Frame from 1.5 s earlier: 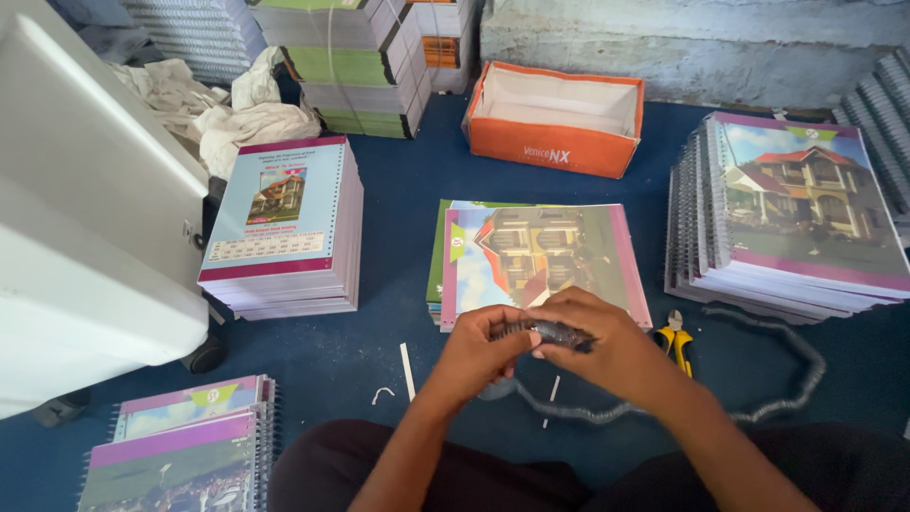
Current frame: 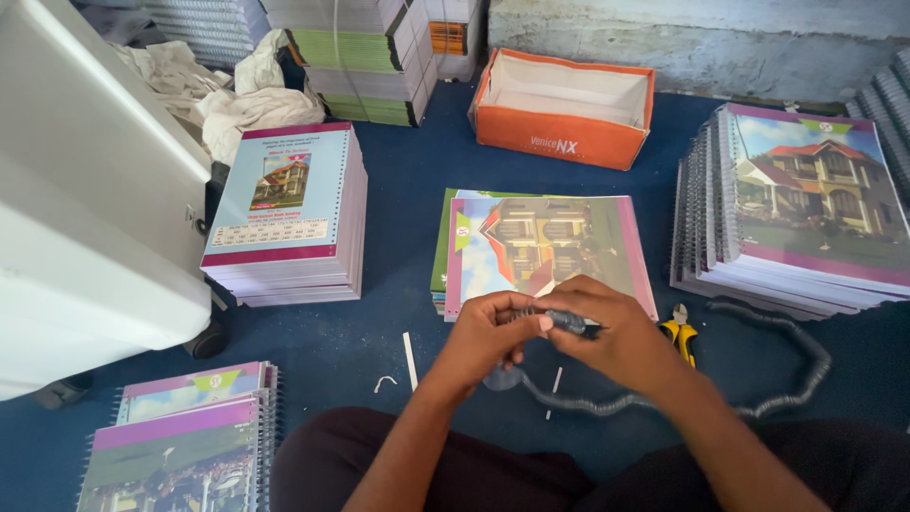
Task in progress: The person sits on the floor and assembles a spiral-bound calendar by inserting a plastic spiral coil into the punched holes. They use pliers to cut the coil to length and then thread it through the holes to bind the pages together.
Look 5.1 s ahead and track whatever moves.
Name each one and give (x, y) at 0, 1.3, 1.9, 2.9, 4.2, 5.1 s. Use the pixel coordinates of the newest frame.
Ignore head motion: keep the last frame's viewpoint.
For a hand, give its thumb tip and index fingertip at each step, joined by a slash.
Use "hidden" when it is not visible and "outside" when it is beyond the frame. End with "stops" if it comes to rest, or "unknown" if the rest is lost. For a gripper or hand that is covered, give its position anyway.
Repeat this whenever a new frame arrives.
yellow and black pliers: (680, 336) (680, 336) (680, 336) (680, 336) (668, 353) (630, 307)
left hand: (543, 324)/(546, 314) (530, 317)/(545, 300) (546, 323)/(548, 312) (542, 314)/(545, 299) (475, 271)/(481, 274) (465, 264)/(474, 268)
right hand: (548, 338)/(537, 302) (563, 323)/(556, 287) (551, 341)/(534, 301) (560, 334)/(548, 297) (645, 354)/(669, 339) (630, 300)/(616, 313)

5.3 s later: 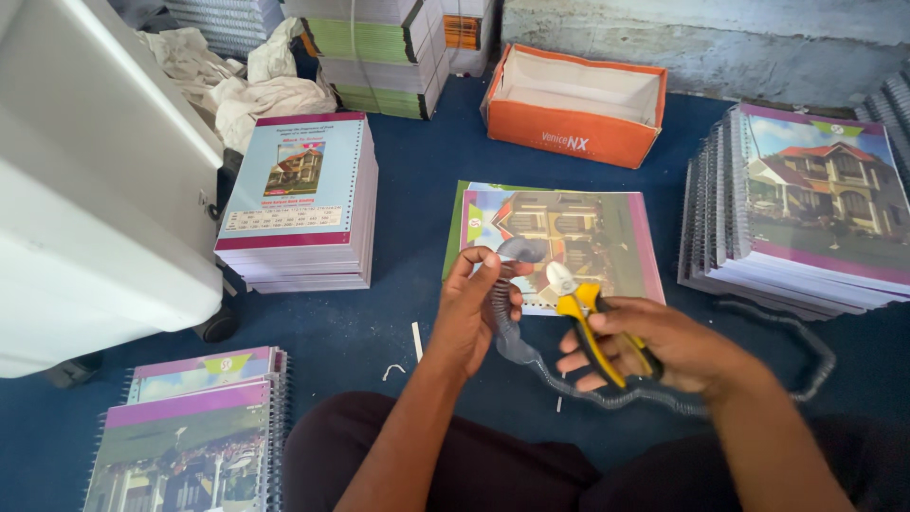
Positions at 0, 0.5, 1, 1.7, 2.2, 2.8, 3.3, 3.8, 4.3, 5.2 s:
yellow and black pliers: (587, 313) (563, 321) (557, 325) (545, 323) (601, 288) (709, 303) (673, 324) (704, 329) stops
long plastic spiral coil: (637, 394) (633, 397) (622, 402) (709, 410) (638, 395) (654, 399) stops
short plastic spiral coil piece: hidden hidden hidden hidden (547, 278) (568, 338) (557, 313) (539, 288) (535, 298) (568, 290)
left hand: (490, 257)/(495, 260) (502, 261)/(510, 266) (508, 266)/(520, 251) (499, 260)/(523, 256) (518, 272)/(531, 268) (546, 332)/(562, 319) (533, 315)/(545, 303) (519, 299)/(536, 272) (507, 289)/(545, 276) (526, 298)/(538, 279)
right hand: (594, 312)/(570, 320) (573, 325)/(550, 333) (565, 339)/(537, 341) (525, 354)/(526, 346) (587, 300)/(577, 308) (693, 318)/(715, 321) (677, 317)/(691, 315) (694, 253)/(687, 250) (567, 314)/(563, 289) (628, 276)/(614, 281)

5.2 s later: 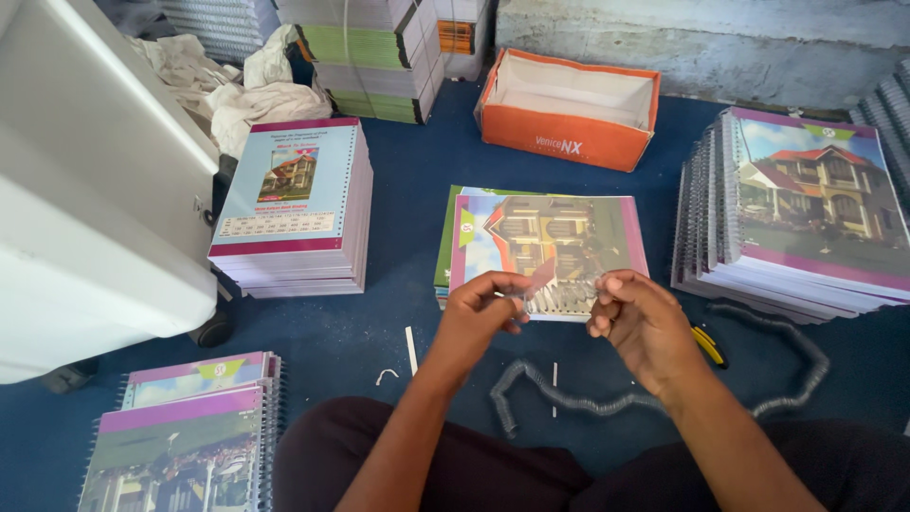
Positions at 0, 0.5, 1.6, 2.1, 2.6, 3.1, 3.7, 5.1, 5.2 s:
short plastic spiral coil piece: (557, 294) (554, 301) (545, 289) (543, 249) (545, 248) (562, 279) (562, 290) (544, 245) (552, 252)
left hand: (515, 302)/(528, 283) (503, 304)/(519, 302) (476, 272)/(491, 285) (387, 254)/(393, 266) (369, 253)/(373, 264) (506, 280)/(515, 288) (537, 301)/(538, 304) (376, 249)/(382, 253) (414, 251)/(419, 260)
right hand: (617, 280)/(603, 284) (613, 276)/(617, 299) (636, 268)/(627, 277) (725, 248)/(720, 254) (750, 244)/(743, 249) (635, 257)/(626, 271) (602, 273)/(595, 281) (744, 238)/(739, 252) (721, 238)/(715, 253)

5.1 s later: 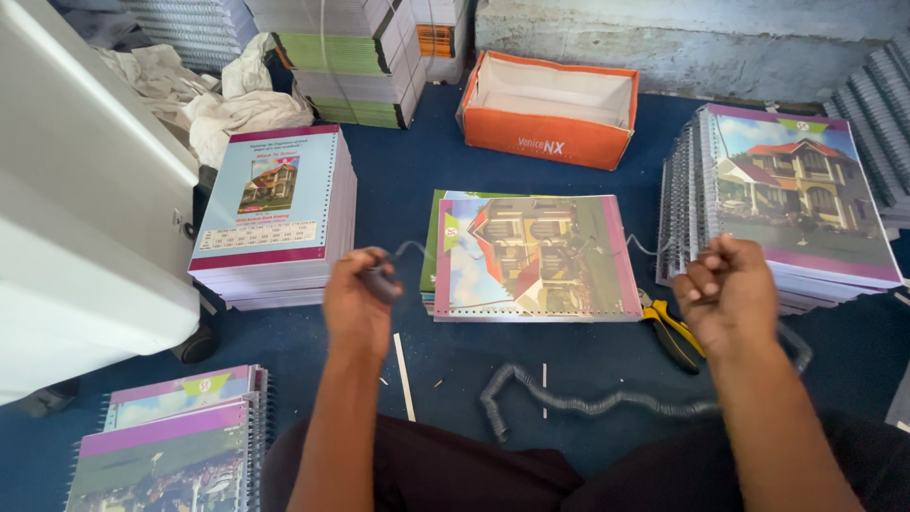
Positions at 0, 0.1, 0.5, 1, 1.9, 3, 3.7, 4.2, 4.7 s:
short plastic spiral coil piece: (529, 249) (538, 256) (567, 272) (553, 278) (543, 294) (539, 293) (566, 280) (570, 277) (535, 278)
left hand: (361, 259)/(367, 262) (400, 259)/(405, 268) (518, 297)/(518, 299) (513, 294)/(512, 290) (537, 313)/(532, 296) (517, 310)/(515, 292) (507, 294)/(498, 279) (488, 303)/(503, 310) (396, 258)/(404, 273)
right hand: (726, 235)/(721, 250) (704, 236)/(698, 251) (631, 250)/(629, 268) (604, 267)/(603, 274) (562, 295)/(554, 287) (565, 295)/(554, 289) (616, 261)/(606, 257) (631, 257)/(620, 253) (643, 257)/(636, 260)

